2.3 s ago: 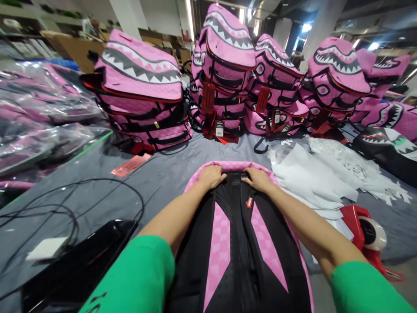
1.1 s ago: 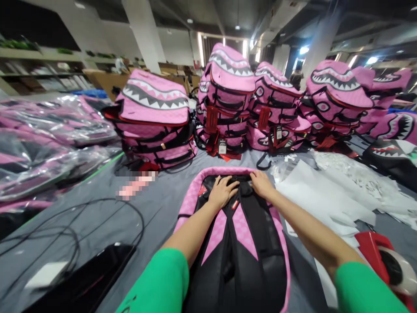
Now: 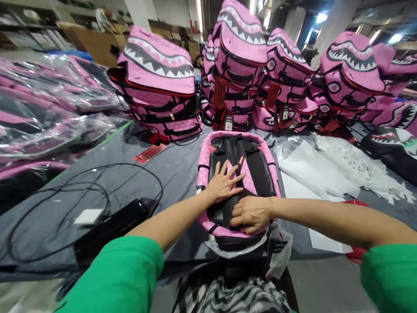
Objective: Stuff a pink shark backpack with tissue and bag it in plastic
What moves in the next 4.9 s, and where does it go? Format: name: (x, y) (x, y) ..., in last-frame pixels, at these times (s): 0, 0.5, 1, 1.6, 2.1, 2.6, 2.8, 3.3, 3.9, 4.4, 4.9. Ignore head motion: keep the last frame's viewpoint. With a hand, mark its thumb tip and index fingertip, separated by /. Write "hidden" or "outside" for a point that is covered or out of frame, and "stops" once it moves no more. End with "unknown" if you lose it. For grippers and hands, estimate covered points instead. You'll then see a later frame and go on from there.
pink and black shark backpack: (238, 184) (236, 193) (235, 215) (235, 199) (236, 194) (233, 194) (232, 194) (234, 194) (228, 225) stops
clear plastic bag: (288, 146) (288, 146) (288, 146) (288, 146) (287, 149) (289, 145) (289, 145) (292, 122) (226, 117) (178, 184) (213, 195)
left hand: (243, 191)/(244, 177) (239, 199)/(240, 180) (241, 194)/(241, 176) (247, 186)/(245, 169) (250, 189)/(251, 172) (252, 190)/(251, 172) (252, 190)/(251, 172) (252, 184)/(248, 166) (217, 149)/(214, 143) (197, 206)/(198, 202) (189, 237)/(191, 231)
right hand: (240, 236)/(236, 230) (238, 221)/(236, 216) (238, 186)/(244, 173) (263, 172)/(261, 168) (282, 152)/(284, 152) (276, 152)/(278, 147) (277, 149)/(278, 146) (318, 77)/(314, 86) (254, 56)/(248, 57) (224, 173)/(218, 163) (276, 204)/(275, 206)

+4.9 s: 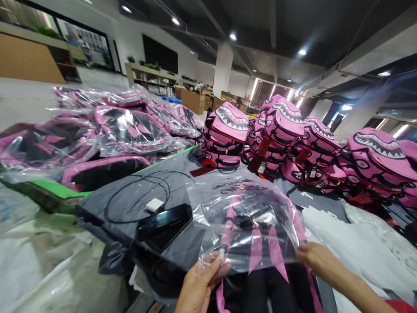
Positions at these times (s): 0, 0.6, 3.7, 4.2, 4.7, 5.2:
pink and black shark backpack: (266, 248) (266, 248) (260, 254) (264, 243) (268, 232) (268, 211)
clear plastic bag: (246, 224) (253, 246) (261, 239) (264, 241) (267, 244) (261, 231)
hang tag with white label: hidden hidden hidden hidden outside (281, 303)
left hand: (220, 257)/(217, 254) (200, 255)/(194, 276) (202, 241)/(208, 230) unknown
right hand: (304, 259)/(303, 261) (236, 250)/(240, 250) (311, 290)/(299, 271) unknown

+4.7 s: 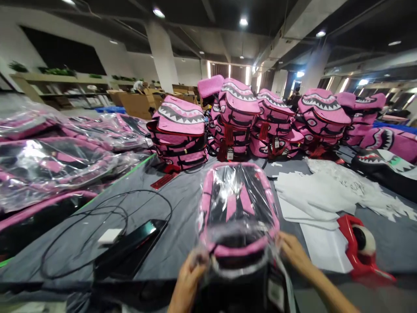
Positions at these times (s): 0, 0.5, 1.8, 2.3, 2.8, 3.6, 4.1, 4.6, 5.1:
pink and black shark backpack: (238, 209) (233, 194) stops
clear plastic bag: (238, 219) (230, 210) (230, 210) (246, 203) (239, 211) (229, 221) (229, 221) (234, 218) (228, 223)
hang tag with white label: (276, 291) (262, 257) (275, 279) hidden hidden hidden hidden hidden hidden
right hand: (281, 239)/(280, 246) (270, 246)/(278, 238) (284, 254)/(286, 237) (296, 208)/(288, 205) unknown

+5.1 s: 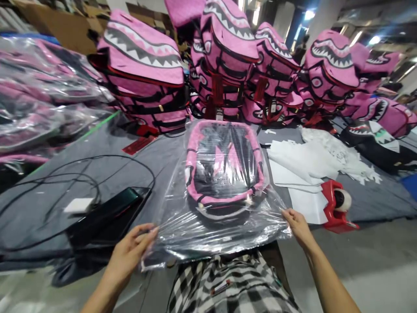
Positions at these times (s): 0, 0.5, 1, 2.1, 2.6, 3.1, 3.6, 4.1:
clear plastic bag: (222, 191) (223, 187) (227, 178) (233, 176) (229, 176) (228, 175) stops
piece of clear tape: hidden hidden hidden hidden hidden (347, 222) (343, 233) (226, 195)
left hand: (161, 231)/(158, 227) (145, 257)/(161, 246) (147, 211)/(153, 218) (214, 201)/(208, 206) (216, 199)/(210, 207) unknown
right hand: (282, 210)/(285, 219) (289, 226)/(282, 223) (290, 198)/(285, 202) (291, 198)/(283, 201) (320, 204)/(318, 206) (352, 217)/(343, 221) (338, 232)/(340, 245) (237, 200)/(241, 195)

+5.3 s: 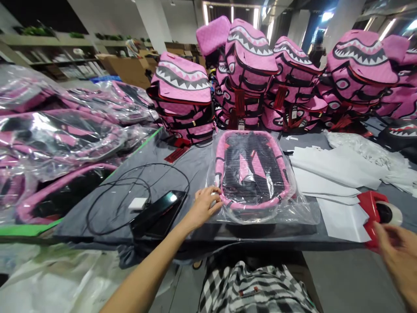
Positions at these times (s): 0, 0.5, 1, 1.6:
piece of clear tape: hidden hidden (337, 247) (229, 183)

